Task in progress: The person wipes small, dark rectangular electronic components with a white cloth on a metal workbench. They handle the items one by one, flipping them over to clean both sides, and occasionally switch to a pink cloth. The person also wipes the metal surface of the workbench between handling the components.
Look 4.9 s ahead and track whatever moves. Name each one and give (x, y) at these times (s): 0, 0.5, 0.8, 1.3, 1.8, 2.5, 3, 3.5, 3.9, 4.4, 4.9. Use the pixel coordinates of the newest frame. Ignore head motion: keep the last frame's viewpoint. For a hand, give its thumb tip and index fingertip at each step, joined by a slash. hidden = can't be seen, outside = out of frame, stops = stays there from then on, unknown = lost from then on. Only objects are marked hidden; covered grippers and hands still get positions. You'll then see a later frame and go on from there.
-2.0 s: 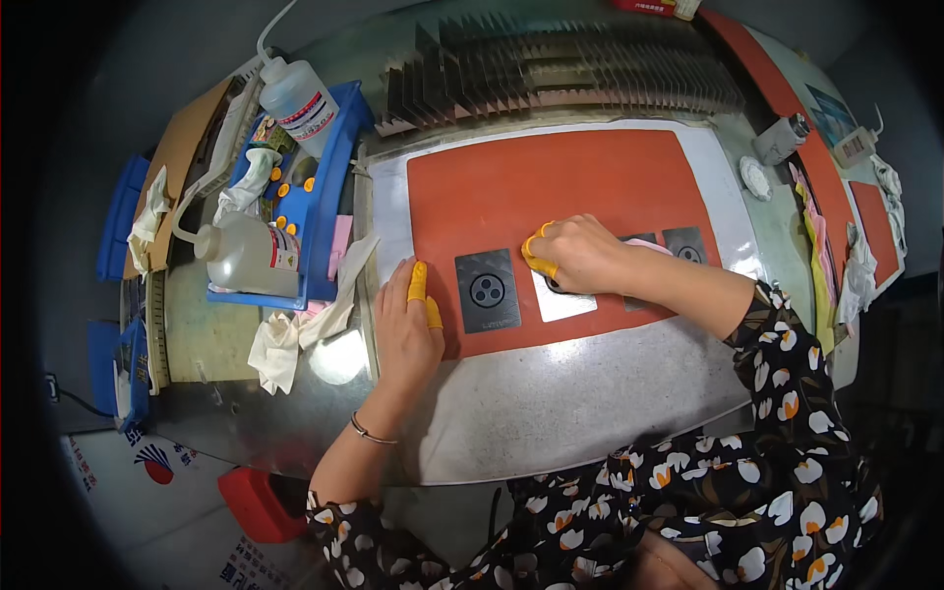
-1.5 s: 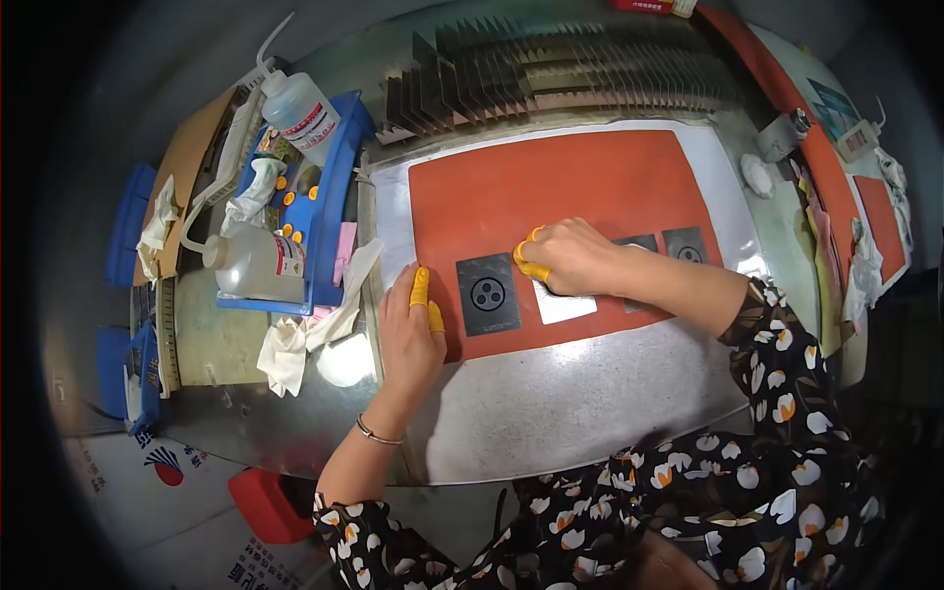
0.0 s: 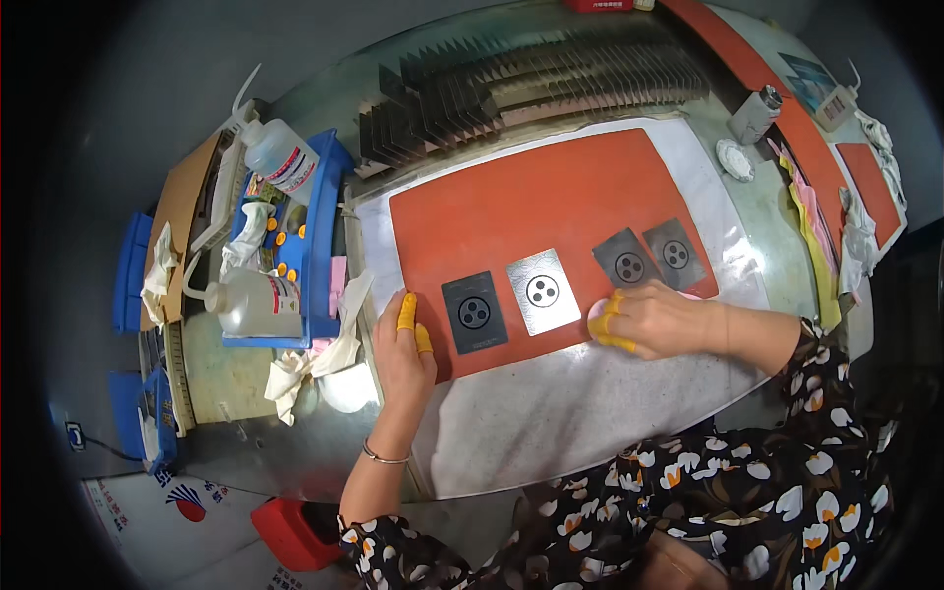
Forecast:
dark rectangular plate with three-hole circle: (543, 291) (545, 277) (534, 266) stops
pink cloth: (602, 314) (708, 344) (773, 274) (771, 91) (775, 90) (731, 156) (735, 208) (520, 321) (474, 341) (506, 335) (501, 319)
left hand: (415, 331)/(410, 302) (531, 325)/(517, 252) (612, 315)/(598, 237) (643, 308)/(626, 233) (619, 300)/(615, 222) (445, 368)/(413, 321) (469, 357)/(443, 288) (438, 339)/(426, 299) (440, 335)/(428, 297) (436, 336)/(427, 301) (437, 338)/(429, 306)
right hand: (610, 334)/(613, 327) (691, 363)/(687, 358) (754, 282)/(752, 279) (776, 103)/(774, 96) (776, 107)/(775, 98) (732, 161)/(727, 152) (721, 216)/(718, 204) (513, 335)/(524, 322) (491, 349)/(485, 345) (513, 347)/(509, 340) (503, 331)/(501, 326)

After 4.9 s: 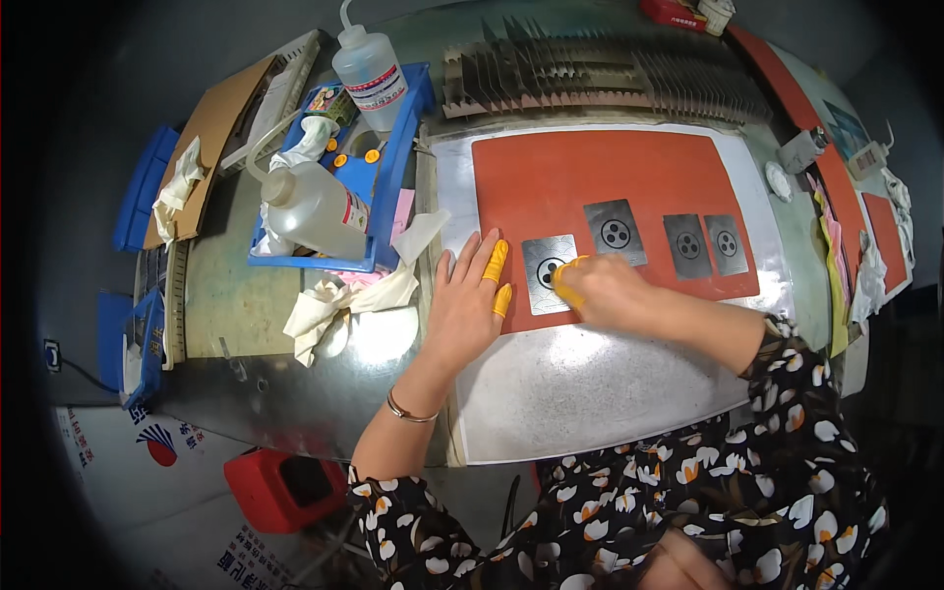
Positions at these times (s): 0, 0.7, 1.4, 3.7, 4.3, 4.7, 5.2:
pink cloth: (568, 282) (615, 305) (535, 237) (561, 266) (535, 246) (658, 245) (619, 276)
left hand: (499, 291)/(496, 256) (498, 294)/(490, 277) (501, 292)/(495, 262) (496, 293)/(493, 267) (496, 293)/(496, 252) stops
right hand: (568, 293)/(567, 288) (563, 264)/(564, 259) (543, 250)/(539, 242) (569, 276)/(566, 269) (554, 258)/(550, 253) (570, 270)/(563, 262) (557, 310)/(554, 305)

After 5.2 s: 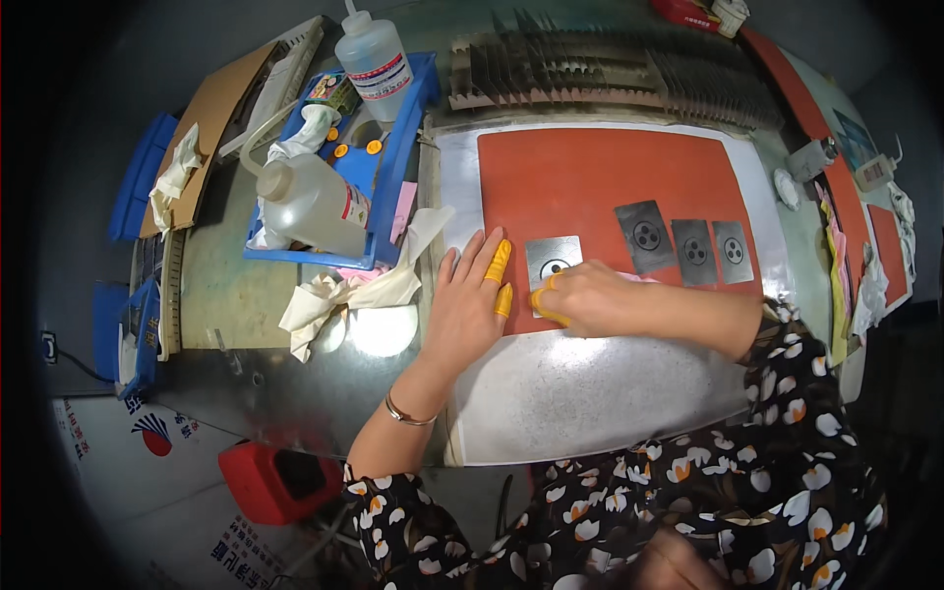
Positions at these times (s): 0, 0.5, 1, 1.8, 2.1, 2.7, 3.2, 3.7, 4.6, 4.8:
pink cloth: (627, 279) (636, 299) (744, 350) (712, 319) (694, 290) (702, 286) (668, 270) (594, 288) (652, 300) (661, 296)
left hand: (500, 290)/(503, 250) (499, 288)/(502, 248) (522, 286)/(507, 221) (746, 304)/(737, 305) (740, 300)/(736, 287) (699, 287)/(703, 276) (689, 303)/(687, 280) (638, 295)/(634, 284) (675, 288)/(683, 275) (704, 318)/(701, 314)
right hand: (563, 311)/(561, 306) (567, 323)/(564, 316) (739, 310)/(729, 311) (761, 295)/(749, 288) (766, 310)/(757, 319) (776, 274)/(767, 287) (738, 321)/(732, 315) (691, 281)/(684, 299) (708, 290)/(695, 299) (710, 284)/(700, 295)

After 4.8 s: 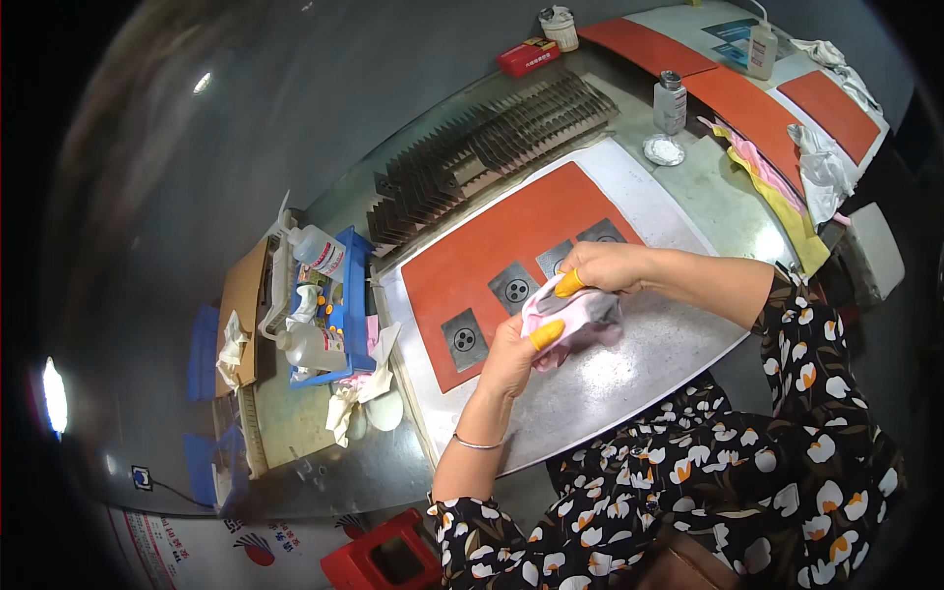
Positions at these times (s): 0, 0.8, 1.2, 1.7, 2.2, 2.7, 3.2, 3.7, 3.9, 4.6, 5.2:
pink cloth: (569, 317) (585, 291) (606, 309) (593, 333) (515, 377) (433, 418) (361, 449) stops
white cloth: (822, 170) (822, 170) (822, 170) (822, 170) (822, 170) (809, 182) (802, 224) (634, 380) (625, 375) (594, 385) (458, 337)
left hand: (552, 323)/(558, 320) (576, 299)/(579, 293) (639, 332)/(586, 245) (613, 317)/(615, 300) (431, 394)/(436, 381) (376, 416)/(368, 409) (446, 394)/(413, 369) (612, 358)/(594, 306) (604, 348)/(600, 314) (601, 377)/(594, 357) (455, 413)/(377, 395)
right hand: (560, 293)/(563, 305) (609, 282)/(611, 286) (627, 298)/(628, 304) (620, 313)/(609, 300) (683, 253)/(681, 248) (795, 148)/(795, 132) (803, 192)/(795, 159) (604, 323)/(577, 328) (613, 344)/(603, 327) (588, 360)/(542, 325) (420, 410)/(414, 391)

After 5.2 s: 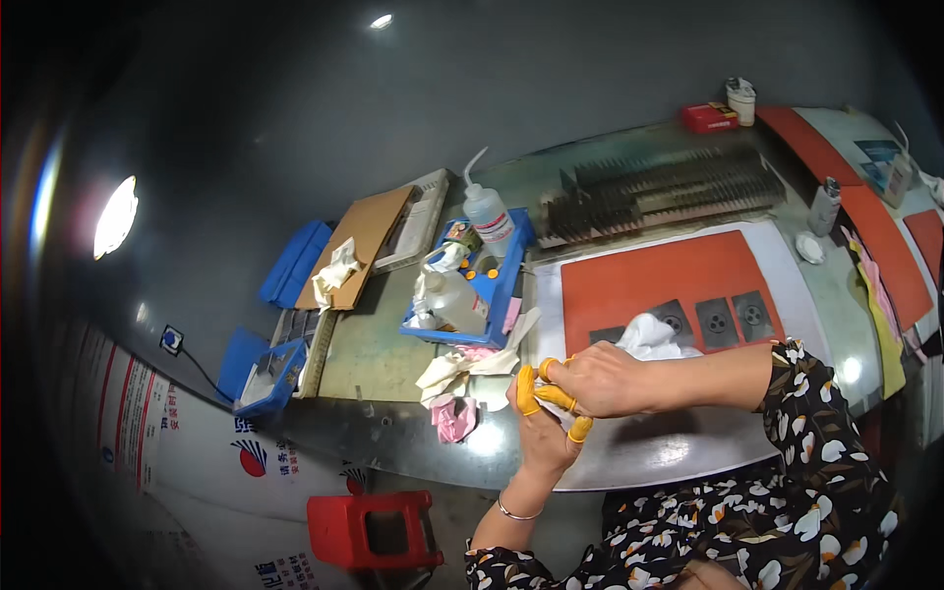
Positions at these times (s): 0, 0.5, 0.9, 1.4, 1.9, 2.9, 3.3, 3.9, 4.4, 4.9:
white cloth: (646, 342) (528, 330) (529, 284) (525, 276) (592, 298) (881, 401) (887, 436) (805, 353) (788, 380) (746, 366)
translucent squeeze bottle: (456, 302) (456, 302) (455, 302) (451, 302) (429, 295) hidden hidden (455, 303) stops
yellow cloth: (882, 324) (882, 324) (882, 324) (882, 324) (882, 324) (862, 326) (885, 344) stops
left hand: (598, 414)/(528, 370) (479, 327)/(417, 316) (481, 310)/(449, 303) (476, 312)/(448, 305) (449, 303)/(414, 301) (853, 316)/(858, 310) (865, 320)/(874, 299) (723, 420)/(728, 382) (622, 402)/(615, 364) (588, 404)/(564, 359)
right hand: (561, 400)/(561, 381) (497, 249)/(481, 251) (481, 224)/(463, 230) (471, 222)/(452, 229) (553, 270)/(537, 277) (857, 345)/(867, 342) (866, 385)/(872, 381) (750, 318)/(757, 309) (738, 346)/(745, 328) (682, 341)/(687, 325)

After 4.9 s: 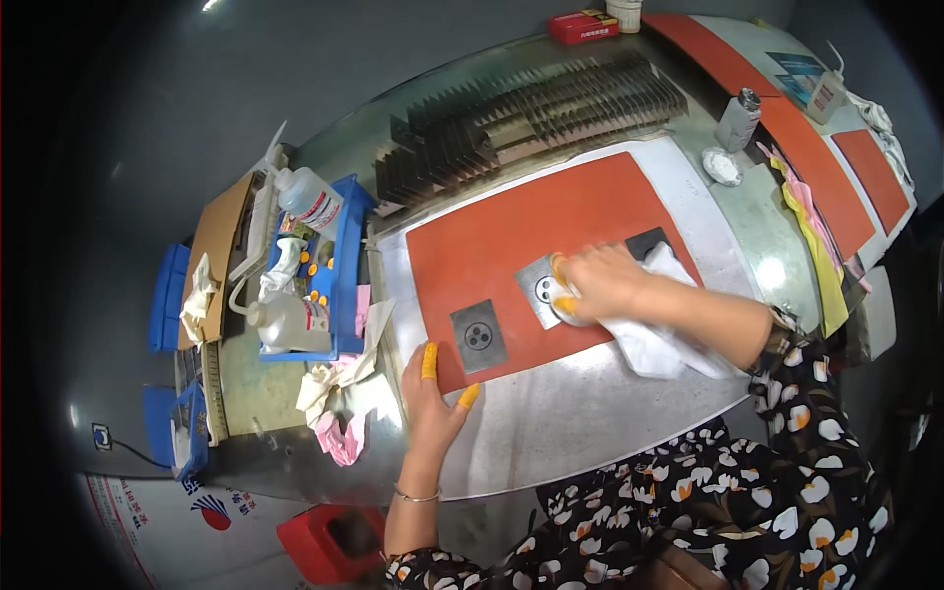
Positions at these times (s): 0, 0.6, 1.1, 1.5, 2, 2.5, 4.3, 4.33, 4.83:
dark rectangular plate with three-hole circle: (478, 336) (478, 336) (478, 336) (478, 336) (478, 336) (478, 336) (476, 304) (476, 301) (482, 321)
dark rectangular plate with three-hole circle: (649, 248) (649, 248) (649, 248) (649, 248) (655, 243) (699, 330) stops
white cloth: (656, 327) (559, 321) (740, 397) (732, 332) (779, 370) stops
red rubber mat: (543, 263) (543, 263) (550, 266) (559, 235) stops
left hand: (476, 390)/(432, 348) (477, 385)/(433, 345) (466, 390)/(427, 349) (541, 315)/(498, 262) (658, 274)/(646, 202) (667, 352)/(651, 261) (506, 355)/(469, 273) (499, 348)/(467, 269) (496, 343)/(476, 276)
right hand: (570, 302)/(573, 279) (472, 311)/(478, 294) (699, 318)/(684, 328) (719, 232)/(702, 240) (798, 298)/(780, 298) (794, 310)/(783, 306) (800, 312)/(782, 306) (800, 311)/(781, 306) (799, 302)/(781, 304)

